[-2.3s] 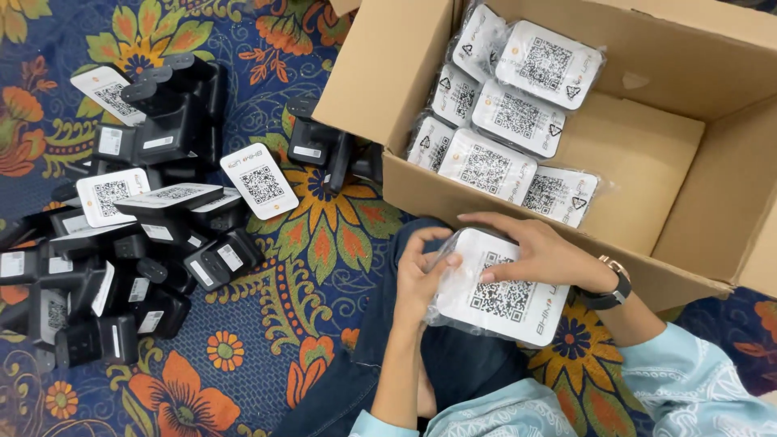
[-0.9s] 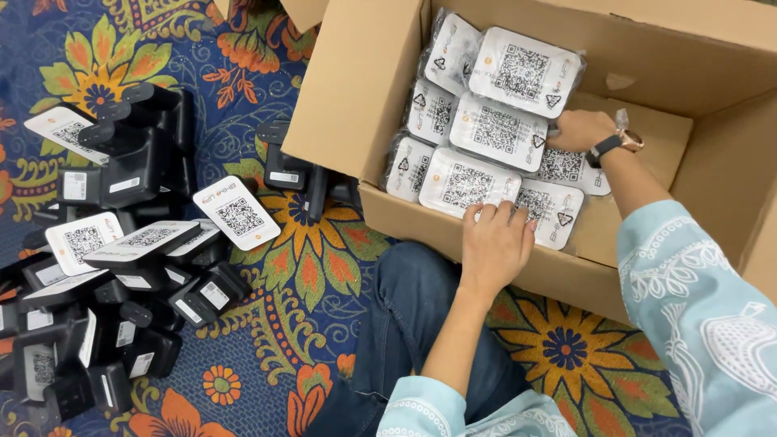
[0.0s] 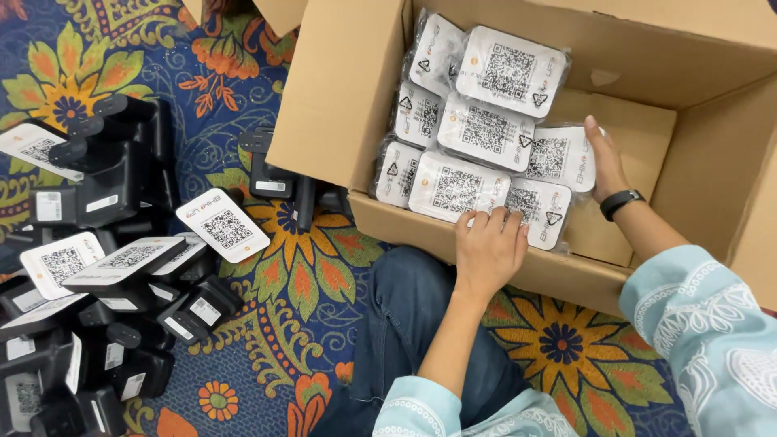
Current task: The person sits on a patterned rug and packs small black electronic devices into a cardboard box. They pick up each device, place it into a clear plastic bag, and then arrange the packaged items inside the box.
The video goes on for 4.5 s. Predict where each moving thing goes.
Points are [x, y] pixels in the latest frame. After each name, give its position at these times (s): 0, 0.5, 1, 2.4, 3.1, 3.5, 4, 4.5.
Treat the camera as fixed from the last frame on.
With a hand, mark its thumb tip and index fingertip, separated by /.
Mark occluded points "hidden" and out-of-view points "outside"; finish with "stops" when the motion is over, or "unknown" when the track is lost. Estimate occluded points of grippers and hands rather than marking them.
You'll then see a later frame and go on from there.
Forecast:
bagged black device with white QR face: [554, 158] [557, 148] [539, 153] [532, 154] [533, 159] [532, 162] [512, 166] [512, 166]
left hand: [524, 226]/[518, 216] [529, 219]/[522, 210] [472, 145]/[417, 127] [455, 144]/[415, 131] [476, 168]/[420, 136] [469, 173]/[423, 137] [466, 222]/[433, 190] [308, 340]/[291, 325]
right hand: [592, 120]/[579, 126] [601, 103]/[586, 113] [576, 115]/[566, 127] [563, 115]/[558, 122] [549, 128]/[558, 127] [553, 128]/[579, 122] [508, 143]/[514, 125] [311, 360]/[298, 340]

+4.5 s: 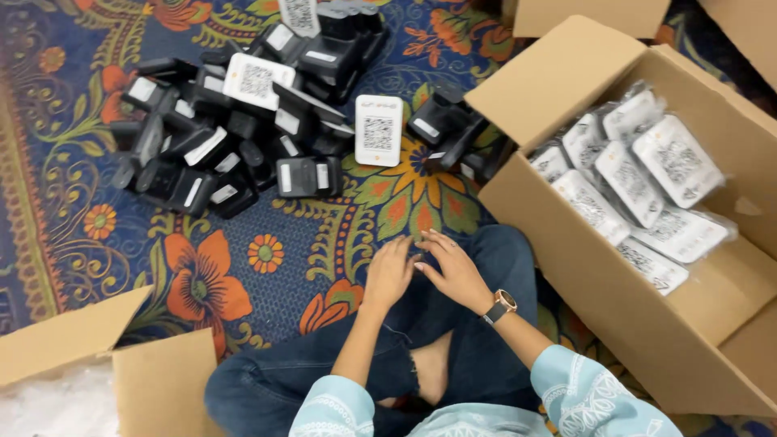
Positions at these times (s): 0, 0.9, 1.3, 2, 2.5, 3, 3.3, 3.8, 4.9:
black device with white QR face: [308, 177] [320, 169] [343, 196] [342, 273] [328, 260] [331, 263] [337, 263] [329, 272] [329, 272]
clear plastic bag: hidden hidden hidden hidden hidden [40, 432] [39, 373] [328, 266] [382, 272]
left hand: [415, 256]/[409, 237] [340, 167]/[306, 157] [357, 214]/[336, 201] [341, 313]/[330, 288] [129, 393]/[107, 395] [101, 386]/[57, 396] [147, 363]/[101, 372] [392, 306]/[380, 281] [299, 261]/[331, 277]
right hand: [419, 268]/[419, 246] [384, 290]/[406, 223] [379, 293]/[402, 225] [364, 255]/[369, 261] [335, 251]/[339, 256] [343, 251]/[345, 261] [352, 254]/[354, 263] [382, 247]/[373, 253] [430, 235]/[424, 240]

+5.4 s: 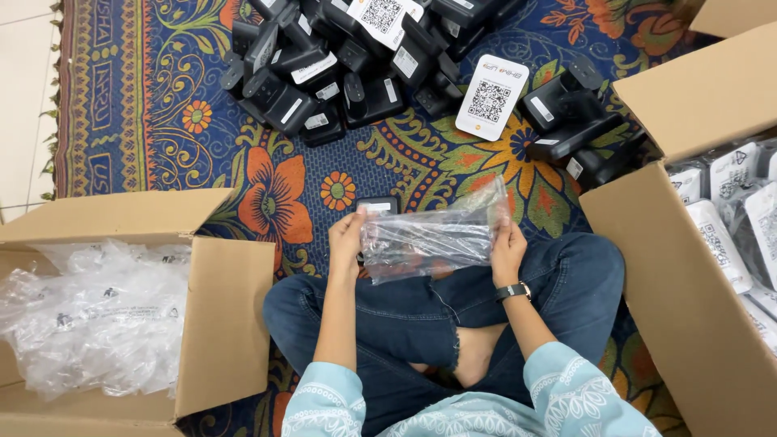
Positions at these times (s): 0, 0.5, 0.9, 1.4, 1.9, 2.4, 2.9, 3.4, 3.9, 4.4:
black device with white QR face: [378, 221] [378, 221] [378, 221] [373, 226] [374, 242] [428, 273] [445, 256] [421, 240] [381, 233] [382, 238]
clear plastic bag: [433, 237] [436, 170] [454, 191] [455, 189] [465, 190] [475, 188] [474, 185] [448, 189] [450, 196] [418, 201]
left hand: [362, 209]/[375, 217] [391, 171]/[392, 163] [452, 258]/[457, 246] [399, 240]/[335, 234] [345, 248]/[345, 247] [386, 244]/[408, 256] [392, 254]/[398, 232] [402, 249]/[392, 231] [351, 244]/[368, 231] [349, 247]/[369, 235]
right hand: [503, 219]/[491, 230] [505, 220]/[509, 216] [495, 230]/[506, 219] [448, 252]/[448, 245] [450, 245]/[457, 245] [459, 238]/[460, 238] [472, 233]/[468, 229] [444, 257]/[444, 243] [440, 255]/[447, 251] [445, 252]/[445, 250]

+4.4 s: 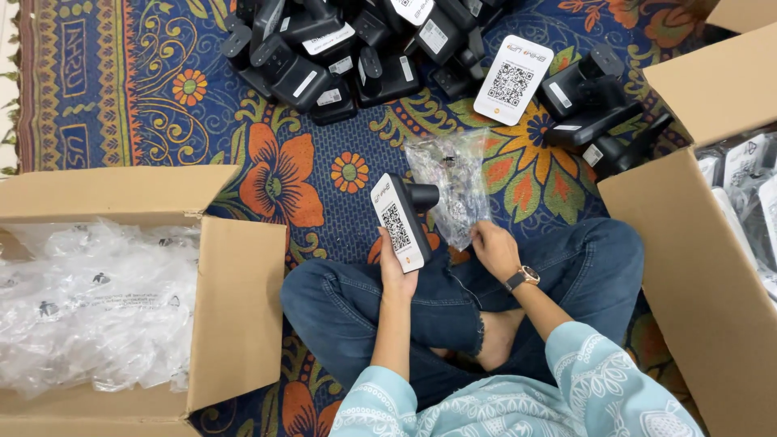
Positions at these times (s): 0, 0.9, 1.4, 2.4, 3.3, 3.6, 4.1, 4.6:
black device with white QR face: [403, 222] [393, 220] [398, 219] [437, 240] [455, 243] [457, 245] [456, 239] [477, 228]
clear plastic bag: [450, 185] [488, 185] [468, 180] [455, 161] [498, 177] [494, 183] [459, 184] [466, 194]
left hand: [382, 229]/[402, 217] [372, 232]/[387, 219] [377, 231]/[391, 217] [417, 236]/[426, 223] [445, 239]/[435, 221] [446, 241]/[419, 211] [437, 236]/[428, 235] [468, 268]/[463, 240]
right hand: [476, 237]/[476, 235] [530, 213]/[523, 205] [449, 240]/[423, 212] [473, 215]/[471, 208] [475, 221]/[463, 209] [449, 249]/[437, 236] [473, 217]/[471, 211] [486, 213]/[475, 216]

